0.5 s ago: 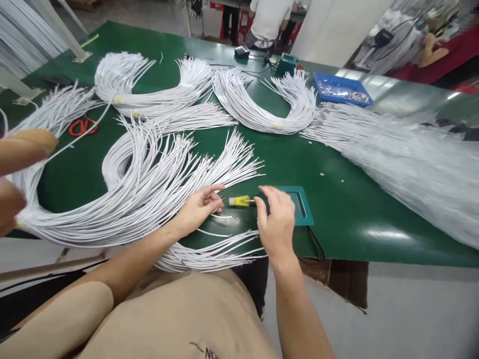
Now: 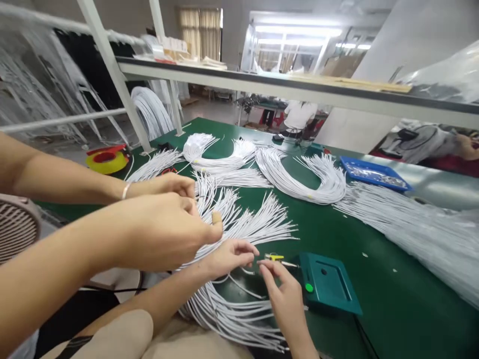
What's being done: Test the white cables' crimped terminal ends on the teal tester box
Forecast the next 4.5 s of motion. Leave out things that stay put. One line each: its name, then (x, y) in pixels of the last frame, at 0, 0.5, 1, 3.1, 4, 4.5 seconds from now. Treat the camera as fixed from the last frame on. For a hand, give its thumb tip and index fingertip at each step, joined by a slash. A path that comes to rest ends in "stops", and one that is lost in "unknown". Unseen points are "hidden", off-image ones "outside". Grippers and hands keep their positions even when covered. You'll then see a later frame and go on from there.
white cable: (238, 282) (239, 285) (245, 282) (242, 260) hidden hidden
white cable: hidden hidden hidden hidden (173, 216) (185, 242)
right hand: (263, 265)/(258, 264) (245, 273)/(250, 280) (263, 260)/(258, 254) (253, 272)/(249, 274) (244, 218)/(242, 216) (263, 244)/(259, 248)

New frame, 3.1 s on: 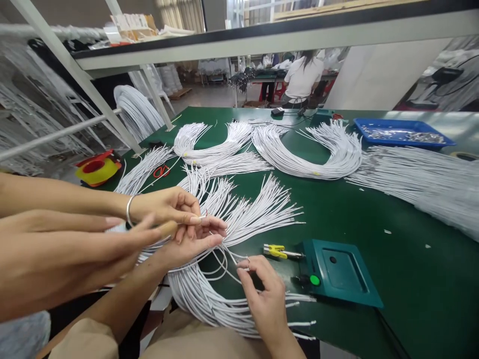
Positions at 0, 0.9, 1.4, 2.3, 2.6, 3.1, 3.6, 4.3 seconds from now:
white cable: hidden (135, 223) (163, 245) (186, 253) (188, 254) (182, 253) (182, 255) (171, 256)
right hand: (244, 270)/(240, 271) (221, 213)/(221, 210) (253, 237)/(249, 241) (275, 249)/(271, 253) (276, 257)/(274, 259) (285, 255)/(280, 258) (282, 253)/(278, 252) (262, 257)/(254, 256)

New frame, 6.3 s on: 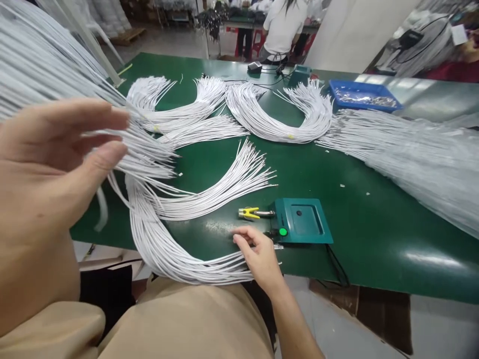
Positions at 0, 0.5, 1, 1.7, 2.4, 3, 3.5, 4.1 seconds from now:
small bunch of white cables: hidden hidden hidden (235, 259) (240, 256) (235, 246) (228, 242) (224, 230)
right hand: (237, 236)/(230, 234) (235, 242)/(230, 243) (281, 263)/(276, 258) (320, 327)/(314, 319) (269, 292)/(263, 289) (252, 289)/(248, 271) (256, 233)/(250, 236) (243, 219)/(244, 224)

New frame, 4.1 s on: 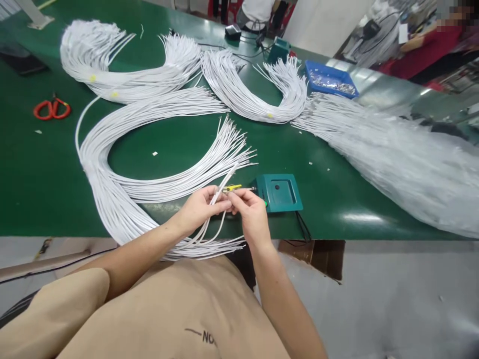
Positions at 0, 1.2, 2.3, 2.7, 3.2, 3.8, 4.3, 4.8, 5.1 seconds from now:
small bunch of white cables: (211, 205) (205, 202) (205, 198) (209, 200) (204, 200) (201, 204) (202, 205) (205, 203) (208, 200)
left hand: (234, 204)/(224, 204) (222, 200)/(215, 196) (223, 194)/(220, 184) (223, 197)/(223, 187) (221, 194)/(218, 185) (218, 204)/(218, 187) (218, 204)/(219, 192) (220, 201)/(220, 188) (224, 196)/(220, 187)
right hand: (230, 193)/(230, 198) (228, 188)/(222, 191) (242, 190)/(239, 193) (244, 186)/(239, 190) (243, 186)/(237, 183) (218, 191)/(215, 197) (226, 193)/(227, 199) (227, 195)/(226, 195) (242, 191)/(241, 193)

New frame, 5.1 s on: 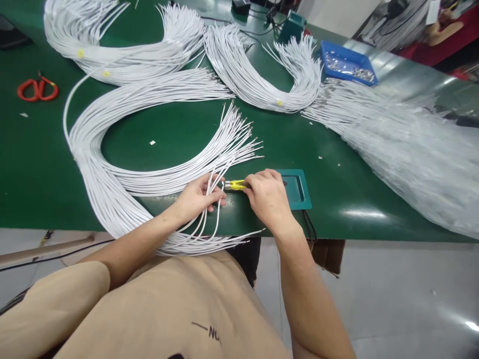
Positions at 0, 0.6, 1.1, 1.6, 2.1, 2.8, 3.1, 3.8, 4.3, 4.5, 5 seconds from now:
small bunch of white cables: (210, 195) (212, 195) (205, 194) (205, 205) (206, 206) (198, 197) (201, 197) (202, 199) (199, 199) stops
left hand: (228, 192)/(223, 181) (228, 191)/(224, 181) (225, 190)/(218, 178) (226, 207)/(221, 195) (218, 208)/(221, 192) (213, 190)/(208, 186) (220, 197)/(210, 192) (220, 201)/(208, 192) (219, 199)/(208, 194) (220, 201)/(209, 196) (217, 197)/(207, 194)
right hand: (246, 186)/(246, 188) (246, 184)/(242, 184) (242, 178)/(233, 179) (226, 201)/(228, 204) (216, 220)/(214, 224) (206, 209)/(212, 216) (225, 193)/(225, 194) (215, 189)/(220, 189) (224, 185)/(219, 182) (222, 180)/(218, 188) (225, 185)/(219, 186)

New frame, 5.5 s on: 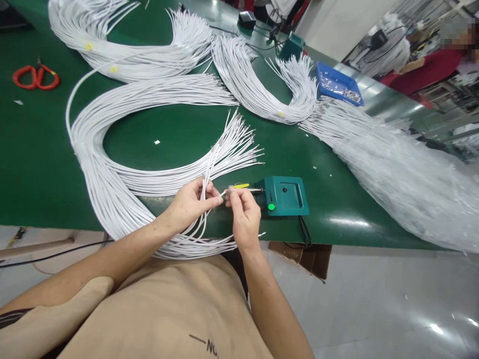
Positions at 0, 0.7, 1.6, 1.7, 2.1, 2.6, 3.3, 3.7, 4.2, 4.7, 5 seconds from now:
small bunch of white cables: (204, 200) (205, 202) (207, 199) (207, 198) (213, 197) (214, 198) (202, 197) (206, 201) (210, 203) stops
left hand: (224, 200)/(210, 194) (224, 199)/(223, 187) (228, 196)/(228, 183) (230, 196)/(228, 182) (231, 196)/(229, 183) (230, 197)/(228, 186) (221, 197)/(219, 185) (223, 200)/(217, 191) (233, 208)/(217, 196) (229, 199)/(217, 197) (230, 201)/(218, 202)
right hand: (234, 192)/(226, 196) (230, 195)/(223, 196) (236, 190)/(232, 185) (244, 188)/(242, 180) (248, 189)/(243, 188) (251, 186)/(245, 176) (202, 226)/(204, 224) (208, 225)/(211, 234) (223, 195)/(226, 195) (234, 190)/(230, 196) (233, 183)/(234, 199)

